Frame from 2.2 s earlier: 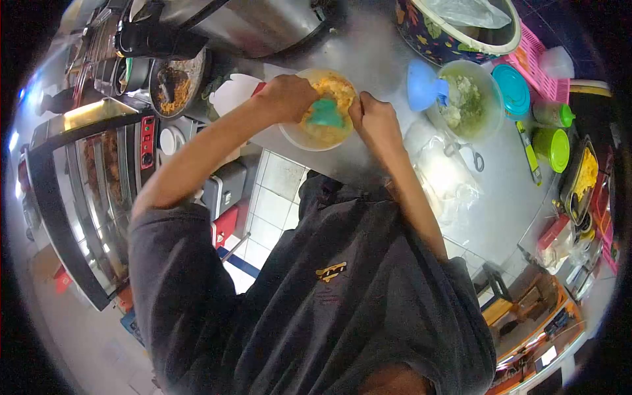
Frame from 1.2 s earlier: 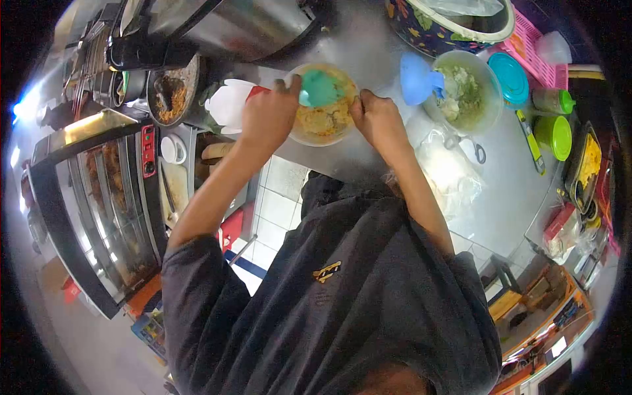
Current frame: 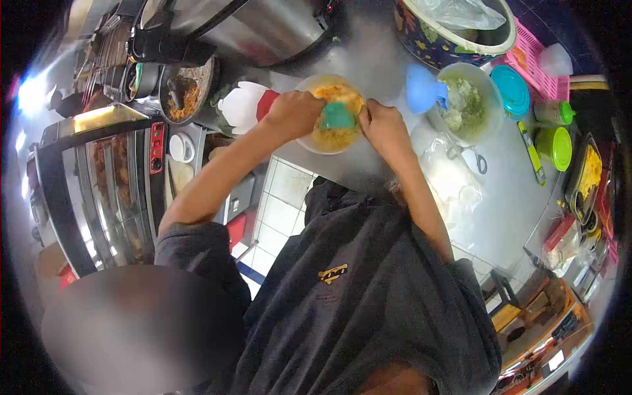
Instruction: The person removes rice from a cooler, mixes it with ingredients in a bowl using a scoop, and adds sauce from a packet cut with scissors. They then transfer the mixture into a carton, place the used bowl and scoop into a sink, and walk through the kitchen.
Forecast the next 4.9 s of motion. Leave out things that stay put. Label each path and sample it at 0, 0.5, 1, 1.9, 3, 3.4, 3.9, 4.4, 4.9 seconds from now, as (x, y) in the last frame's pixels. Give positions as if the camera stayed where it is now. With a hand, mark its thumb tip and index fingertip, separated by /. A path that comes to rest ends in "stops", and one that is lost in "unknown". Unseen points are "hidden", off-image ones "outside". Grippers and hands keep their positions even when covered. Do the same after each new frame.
teal plastic scoop: (334, 116) (342, 119) (416, 223) hidden hidden hidden hidden hidden hidden
translucent mixing bowl of rice: (330, 116) (330, 111) (342, 106) (342, 106) hidden hidden hidden hidden hidden
orange sauce packet: hidden hidden hidden hidden hidden hidden hidden (584, 321) (572, 329)
left hand: (309, 112)/(317, 101) (325, 122)/(322, 105) (455, 296)/(475, 288) (548, 308)/(552, 308) (592, 283)/(593, 281) (594, 285)/(594, 283) unknown
right hand: (362, 107)/(367, 111) (367, 114)/(373, 122) (468, 250)/(453, 242) (536, 332)/(537, 324) unknown

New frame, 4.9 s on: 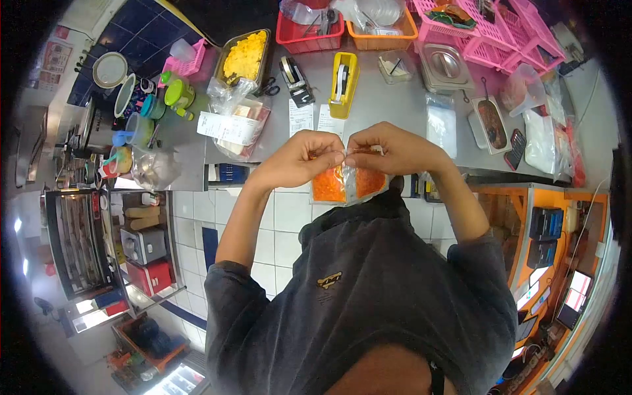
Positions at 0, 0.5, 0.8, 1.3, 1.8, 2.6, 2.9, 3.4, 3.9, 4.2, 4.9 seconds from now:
orange sauce packet: (329, 183) (326, 195) (327, 192) (320, 186) (309, 184) (304, 182) (308, 185) (317, 196) (328, 203) (351, 216) (438, 248)
orange sauce packet: (369, 181) (373, 193) (370, 189) (368, 187) (361, 184) (350, 186) (358, 188) (360, 203) (378, 212) (404, 245) (447, 276)
left hand: (342, 156)/(341, 162) (347, 168)/(343, 175) (346, 160)/(342, 170) (339, 157)/(335, 165) (329, 171)/(326, 175) (320, 172)/(320, 173) (326, 181)/(322, 181) (334, 187)/(334, 189) (347, 191)/(346, 193) (374, 210)/(363, 205) (445, 247)/(444, 249)
right hand: (351, 162)/(357, 159) (357, 169)/(357, 172) (354, 160)/(360, 166) (349, 172)/(360, 174) (340, 172)/(346, 173) (329, 183)/(342, 179) (339, 182)/(343, 177) (344, 186)/(351, 186) (359, 204)/(365, 202) (394, 226)/(393, 225) (443, 269)/(443, 261)

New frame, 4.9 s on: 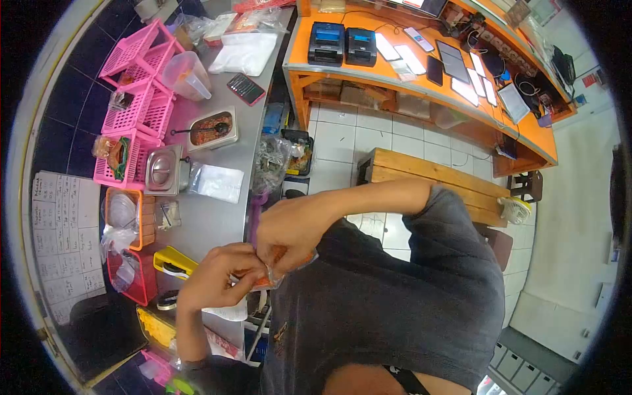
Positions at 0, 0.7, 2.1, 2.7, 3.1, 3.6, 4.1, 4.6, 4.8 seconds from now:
orange sauce packet: (259, 280) (256, 278) (276, 254) (272, 305) (224, 275) (162, 262) (219, 335) outside outside
orange sauce packet: (299, 259) (309, 250) (332, 237) (334, 287) (271, 256) (187, 55) hidden hidden hidden
left hand: (259, 272)/(264, 269) (267, 256)/(266, 259) (279, 239)/(282, 236) (282, 292)/(272, 292) (224, 252)/(222, 258) (146, 271)/(152, 260) (217, 346)/(222, 340) outside outside
right hand: (283, 272)/(283, 262) (286, 254)/(291, 249) (294, 227)/(307, 216) (306, 285)/(311, 278) (256, 235)/(251, 235) (186, 54)/(182, 49) (206, 334)/(206, 334) outside outside

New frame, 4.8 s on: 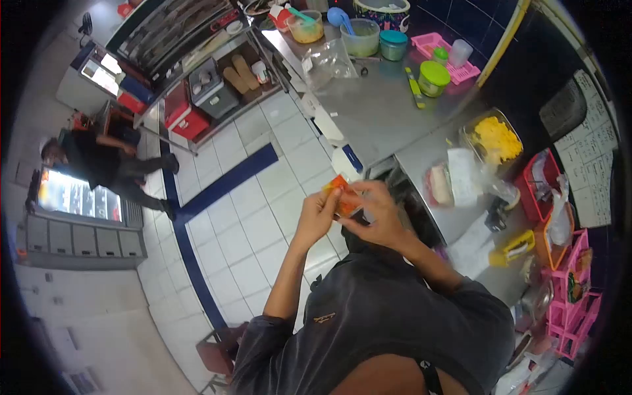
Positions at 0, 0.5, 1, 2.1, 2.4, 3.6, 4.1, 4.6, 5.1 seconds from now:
orange sauce packet: (343, 197) (384, 105) (375, 98) (385, 88) (388, 83) (388, 77) (387, 74) stops
black-handled scissors: (360, 67) (360, 67) (357, 57) (379, 80) (375, 79) (372, 80) (371, 82) stops
left hand: (337, 188)/(343, 201) (366, 63)/(361, 66) (365, 68)/(363, 63) (370, 76)/(369, 74) (376, 72)/(374, 74) (361, 69)/(361, 63) stops
right hand: (348, 209)/(347, 196) (385, 93)/(385, 95) (389, 92)/(389, 92) (393, 82)/(393, 84) (395, 78)/(395, 80) (387, 73)/(392, 74) (387, 70)/(396, 72) (384, 70)/(395, 72) (380, 69)/(390, 70)

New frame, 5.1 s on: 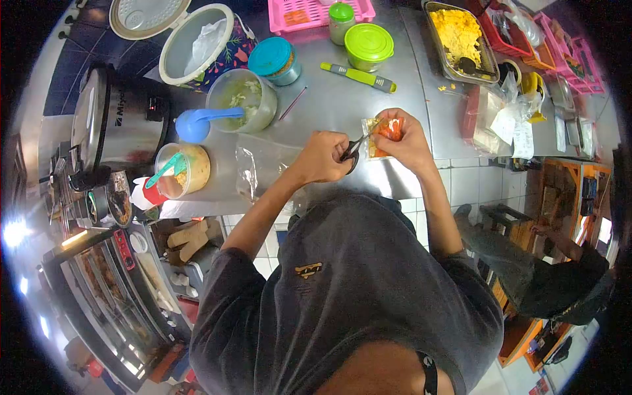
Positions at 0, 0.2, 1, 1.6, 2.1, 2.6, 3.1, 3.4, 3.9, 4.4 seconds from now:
orange sauce packet: (383, 136) (381, 140) (368, 152) (175, 195) (167, 193) (166, 194) (169, 194) stops
black-handled scissors: (354, 147) (353, 149) (348, 120) (340, 126) stops
left hand: (351, 159)/(337, 157) (351, 158)/(338, 156) (328, 134)/(321, 131) (186, 206)/(188, 196) (165, 198)/(172, 202) (160, 195)/(169, 202) (164, 193)/(171, 203) (167, 194)/(174, 205) (170, 196)/(175, 197) (168, 186)/(172, 196)
right hand: (372, 135)/(377, 120) (369, 139)/(373, 125) (371, 126)/(363, 124) (171, 170)/(167, 180) (167, 192)/(175, 203) (165, 190)/(173, 201) (167, 190)/(174, 204) (174, 188)/(175, 203) (176, 195)/(180, 204) (172, 187)/(178, 204)

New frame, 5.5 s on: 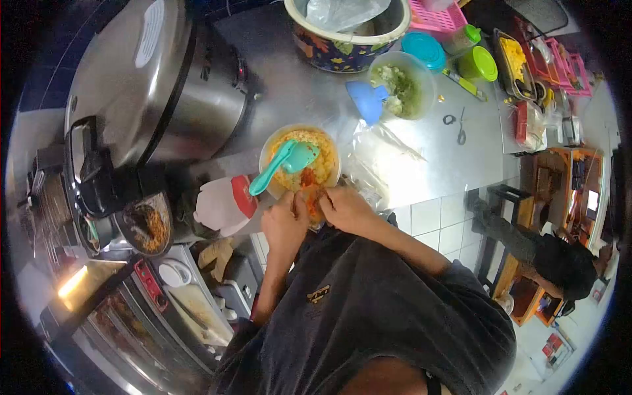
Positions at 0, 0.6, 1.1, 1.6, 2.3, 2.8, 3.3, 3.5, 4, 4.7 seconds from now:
teal plastic scoop: (286, 158) (286, 158) (286, 158) (286, 158) (306, 156) (307, 154) (300, 181) (309, 159) (303, 184) (331, 173)
translucent mixing bowl of rice: (300, 162) (300, 162) (300, 162) (300, 162) (303, 164) (303, 165) (304, 173) (307, 172) (311, 177) (319, 172)
orange sauce packet: (313, 204) (312, 207) (266, 216) hidden hidden hidden hidden hidden hidden hidden
left hand: (298, 194)/(295, 203) (299, 196)/(295, 201) (253, 228)/(249, 223) (173, 228)/(159, 222) (280, 159)/(281, 145) (285, 165)/(291, 148) (277, 176)/(291, 162) (283, 172)/(297, 144) (278, 183)/(300, 159) (351, 221)/(356, 206)
right hand: (320, 193)/(329, 204) (322, 191)/(326, 199) (325, 184)/(317, 179) (342, 164)/(341, 147) (340, 162)/(335, 145) (342, 160)/(337, 141) (334, 159)/(333, 144) (336, 160)/(336, 150) (334, 157)/(335, 147) (397, 165)/(409, 166)

